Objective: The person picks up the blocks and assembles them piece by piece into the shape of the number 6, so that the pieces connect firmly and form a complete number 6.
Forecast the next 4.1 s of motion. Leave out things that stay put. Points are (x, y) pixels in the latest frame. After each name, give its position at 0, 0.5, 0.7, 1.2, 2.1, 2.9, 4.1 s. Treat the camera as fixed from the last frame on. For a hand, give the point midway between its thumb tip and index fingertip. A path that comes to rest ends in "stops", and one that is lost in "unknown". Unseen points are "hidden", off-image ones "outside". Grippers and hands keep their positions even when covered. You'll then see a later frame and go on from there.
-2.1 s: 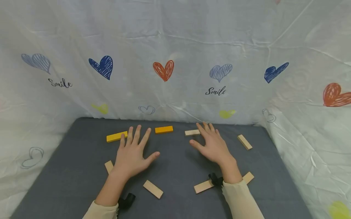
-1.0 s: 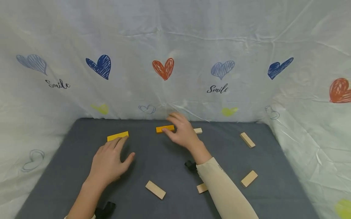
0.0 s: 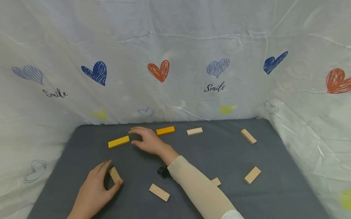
yellow block: (119, 142) (119, 142) (119, 142) (119, 142) (119, 142) (122, 144) (146, 146)
plain wooden block: (115, 176) (115, 176) (116, 177) (116, 176) (115, 176) (116, 176) (142, 167)
left hand: (117, 170) (118, 174) (120, 177) (120, 178) (118, 178) (117, 177) (140, 169)
right hand: (128, 138) (123, 137) (122, 137) (122, 138) (122, 140) (125, 141) (149, 142)

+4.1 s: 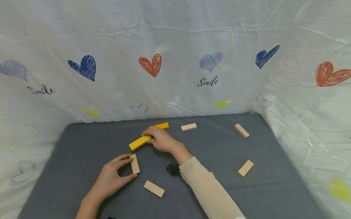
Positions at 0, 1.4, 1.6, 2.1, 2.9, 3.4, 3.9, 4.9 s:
yellow block: (140, 143) (157, 142) stops
plain wooden block: (135, 164) (150, 162) stops
left hand: (134, 167) (149, 166) stops
right hand: (143, 139) (158, 138) (158, 138) (157, 139) (159, 138) (158, 128) (159, 122) (157, 127)

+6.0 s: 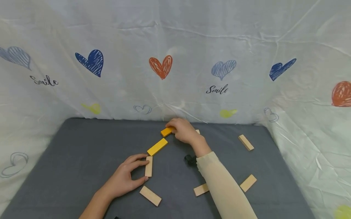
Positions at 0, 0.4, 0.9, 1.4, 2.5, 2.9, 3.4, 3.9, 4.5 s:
pale wooden block: (197, 131) (197, 131) (197, 131) (197, 131) (197, 131) (197, 131) (195, 136) (196, 136) (195, 140)
right hand: (168, 129) (170, 131) (171, 133) (171, 134) (180, 132) (187, 134) (191, 133) stops

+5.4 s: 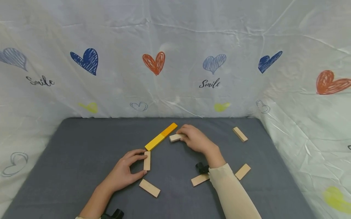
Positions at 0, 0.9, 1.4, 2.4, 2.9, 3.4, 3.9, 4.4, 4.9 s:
pale wooden block: (177, 137) (167, 144) (161, 149) (159, 153) stops
right hand: (177, 136) (166, 142) (161, 148) (159, 152) (159, 152) (159, 149) (170, 139) (185, 128) (194, 125)

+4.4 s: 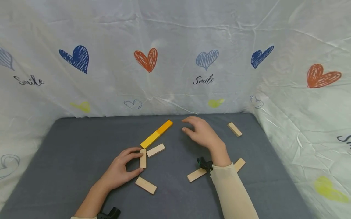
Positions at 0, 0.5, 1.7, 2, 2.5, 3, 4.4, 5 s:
plain wooden block: (235, 129) (235, 129) (235, 129) (235, 129) (235, 129) (235, 129) (233, 127) (226, 126)
right hand: (180, 126) (189, 122) (213, 118) (216, 119) (223, 119) (229, 122) (230, 126) (223, 126)

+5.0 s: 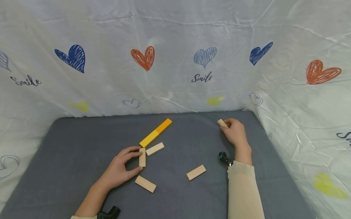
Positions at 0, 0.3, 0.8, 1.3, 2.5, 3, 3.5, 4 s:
plain wooden block: (224, 125) (219, 125) (212, 124) (203, 125) (189, 131) (183, 136) (175, 142) (170, 145)
right hand: (222, 124) (218, 124) (211, 124) (202, 125) (190, 131) (184, 135) (175, 141) (171, 144)

